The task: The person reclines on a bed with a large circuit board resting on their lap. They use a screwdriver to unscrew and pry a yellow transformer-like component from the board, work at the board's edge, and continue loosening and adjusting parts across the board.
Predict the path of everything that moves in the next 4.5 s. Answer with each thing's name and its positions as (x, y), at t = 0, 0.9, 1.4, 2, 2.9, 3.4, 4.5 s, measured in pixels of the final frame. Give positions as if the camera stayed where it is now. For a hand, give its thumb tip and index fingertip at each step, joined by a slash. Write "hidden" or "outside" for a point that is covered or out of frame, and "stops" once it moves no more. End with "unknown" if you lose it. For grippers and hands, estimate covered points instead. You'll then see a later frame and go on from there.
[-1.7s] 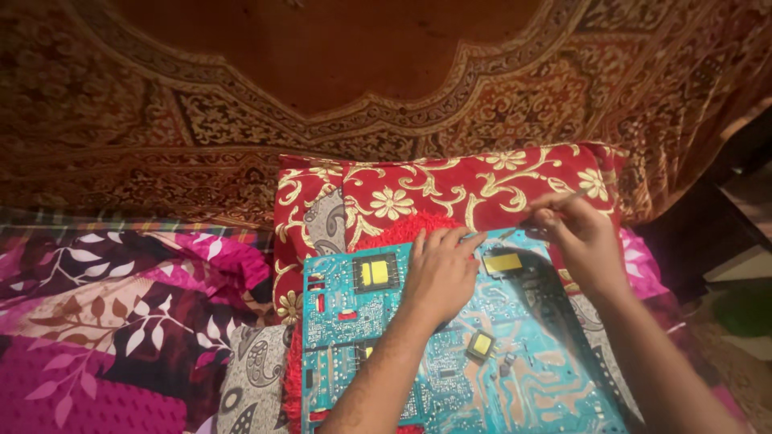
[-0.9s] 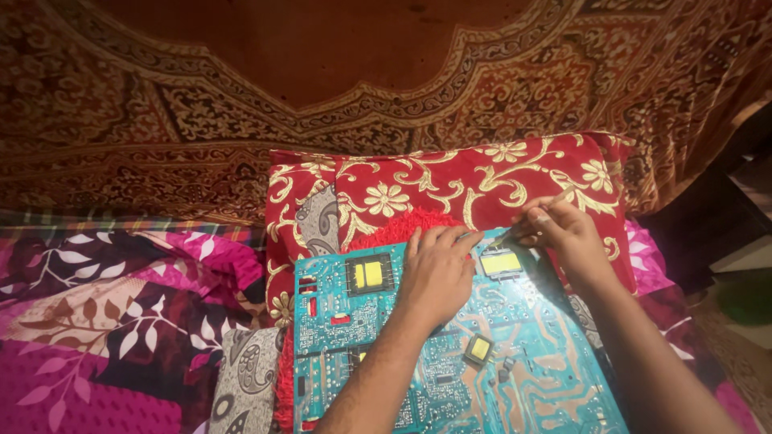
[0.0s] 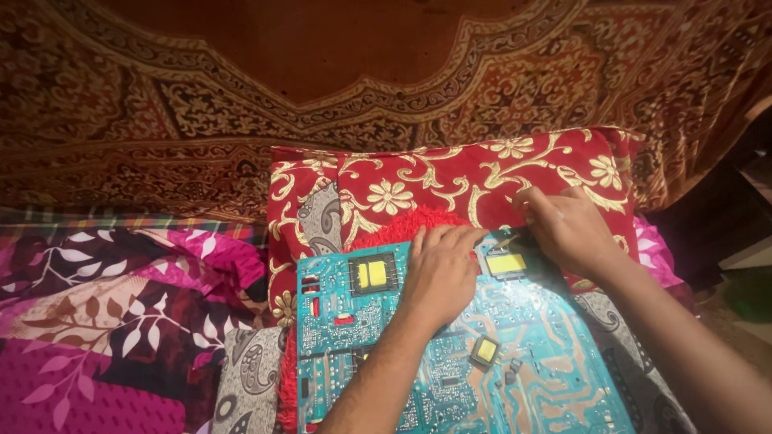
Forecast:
thin screwdriver: (513, 235) (513, 240) (515, 240) (522, 235) (532, 227) (522, 235) (521, 242)
left hand: (474, 262)/(483, 229) (474, 262)/(482, 228) (472, 262)/(485, 228) (487, 264)/(488, 244) (496, 275)/(480, 223) stops
right hand: (527, 219)/(524, 208) (520, 220)/(514, 192) (521, 226)/(504, 211) (609, 216)/(611, 214) (560, 247)/(547, 227) (547, 252)/(526, 237) (531, 251)/(535, 242)

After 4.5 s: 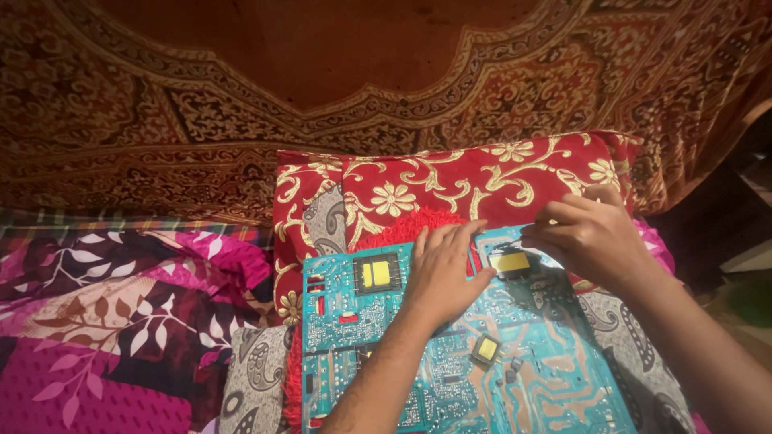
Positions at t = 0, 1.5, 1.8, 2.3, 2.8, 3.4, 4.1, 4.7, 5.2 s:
thin screwdriver: (519, 240) (521, 245) hidden hidden hidden (538, 241) (527, 239) (521, 242) (543, 209)
left hand: (494, 273)/(482, 221) (495, 279)/(499, 253) (496, 280)/(498, 254) (497, 280)/(493, 244) (499, 283)/(484, 229) (497, 277)/(481, 222) (497, 275)/(482, 224) (496, 274)/(493, 231) (496, 273)/(486, 228)
right hand: (529, 249)/(533, 240) (539, 225)/(542, 210) (518, 232)/(508, 225) (510, 220)/(503, 222) (513, 211)/(499, 213) (545, 252)/(551, 230) (531, 244)/(543, 237) (552, 255)/(526, 235) (560, 213)/(552, 196)

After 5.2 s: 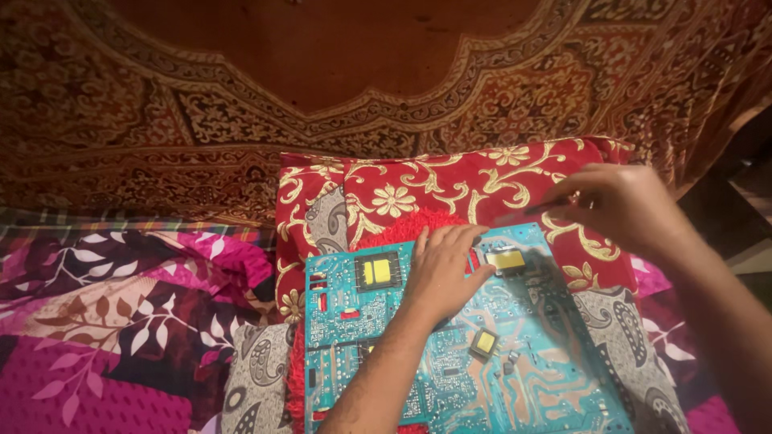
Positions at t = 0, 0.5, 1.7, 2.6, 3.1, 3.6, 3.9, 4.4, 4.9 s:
thin screwdriver: (537, 209) (544, 224) (546, 231) (525, 228) (537, 236) (554, 246) hidden hidden hidden
left hand: (493, 270)/(484, 227) (492, 270)/(485, 228) (492, 270)/(485, 229) (492, 272)/(484, 229) (494, 270)/(486, 230) (501, 280)/(487, 247) (495, 280)/(490, 248) (492, 286)/(493, 251) (500, 277)/(490, 253)
right hand: (553, 212)/(546, 196) (567, 222)/(562, 210) (574, 230)/(563, 218) (534, 228)/(532, 227) (537, 227)/(536, 234) (551, 240)/(568, 238) (590, 233)/(583, 239) (514, 270)/(527, 250) (511, 276)/(534, 258)

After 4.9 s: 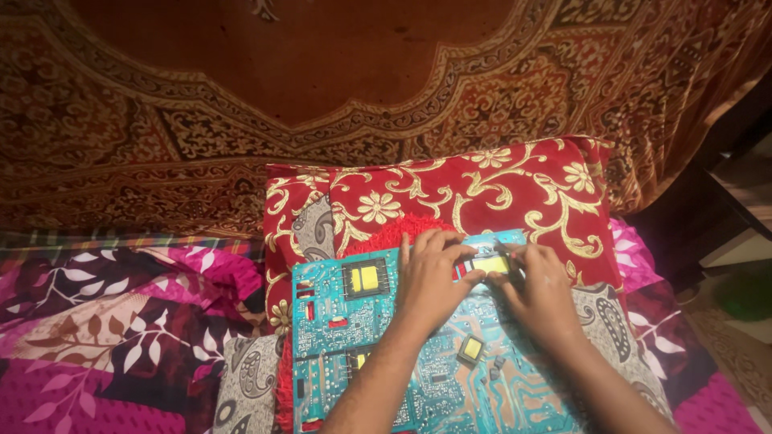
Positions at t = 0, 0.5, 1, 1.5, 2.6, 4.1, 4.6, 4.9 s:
yellow and black transformer: (490, 266) (492, 267) (490, 267) (493, 263) (492, 264) (495, 265) (504, 293) (503, 295)
thin screwdriver: hidden hidden hidden hidden hidden (521, 249) (523, 253) (540, 244)
left hand: (484, 278)/(474, 255) (481, 291)/(478, 255) (481, 283)/(476, 255) (484, 279)/(474, 252) (476, 279)/(473, 251) (485, 282)/(482, 255) (483, 306)/(488, 288) (482, 313)/(488, 291)
right hand: (496, 277)/(518, 258) (500, 275)/(518, 260) (508, 268)/(521, 253) (565, 264)/(549, 246) (515, 250)/(515, 249) (523, 246)/(528, 254) (529, 242)/(527, 246) (555, 237)/(552, 236)

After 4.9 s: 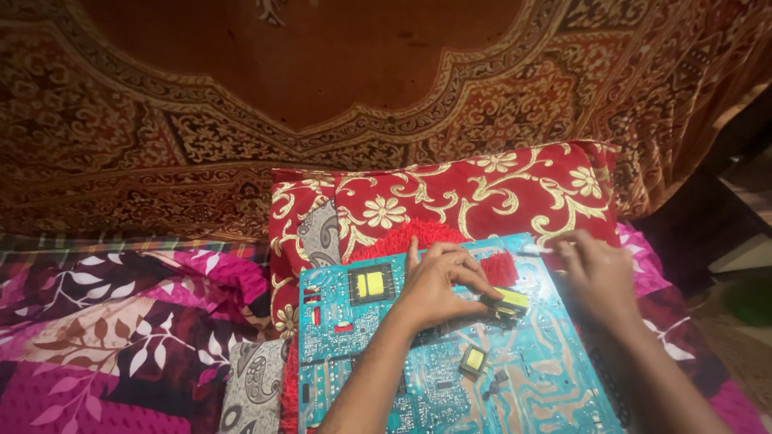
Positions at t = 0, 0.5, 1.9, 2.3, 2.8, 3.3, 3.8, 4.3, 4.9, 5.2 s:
yellow and black transformer: (509, 303) (508, 299) hidden (503, 271) (498, 275) (496, 275) (500, 285) (501, 282) (498, 282) (506, 278)
thin screwdriver: (546, 250) hidden (576, 254) (571, 257) (571, 257) (566, 257) (563, 256) (561, 257) (561, 256) (550, 259)
left hand: (488, 321)/(494, 298) (485, 314)/(493, 294) (529, 286)/(536, 269) (506, 265)/(507, 255) (485, 297)/(509, 243) (505, 303)/(501, 258) (522, 306)/(500, 272) (524, 300)/(503, 250) (486, 284)/(486, 262) (497, 279)/(493, 253)
right hand: (563, 243)/(559, 242) (506, 274)/(503, 262) (551, 269)/(553, 271) (548, 270)/(551, 276) (545, 269)/(548, 273) (544, 270)/(547, 275) (542, 271)/(547, 275) (539, 275)/(551, 279) (535, 272)/(549, 278) (523, 281)/(542, 280)

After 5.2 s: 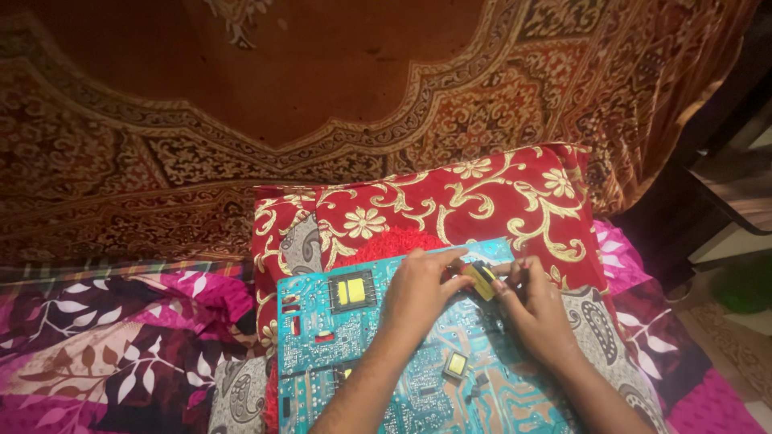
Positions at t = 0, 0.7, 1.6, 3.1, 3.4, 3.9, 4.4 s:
yellow and black transformer: (481, 281) (484, 282) (485, 281) (486, 290) (433, 316) (425, 350) (425, 349)
thin screwdriver: (523, 259) (551, 251) (547, 259) (543, 276) (533, 288) (444, 294) (452, 290)
left hand: (471, 282)/(467, 257) (473, 297)/(462, 283) (493, 307)/(479, 258) (478, 298)/(499, 262) (433, 326)/(449, 313) (432, 377)/(430, 325) (432, 390)/(423, 327)
right hand: (498, 282)/(517, 281) (500, 281)/(531, 278) (494, 297)/(507, 259) (512, 275)/(530, 270) (533, 283)/(529, 287) (463, 305)/(453, 291) (472, 303)/(467, 293)

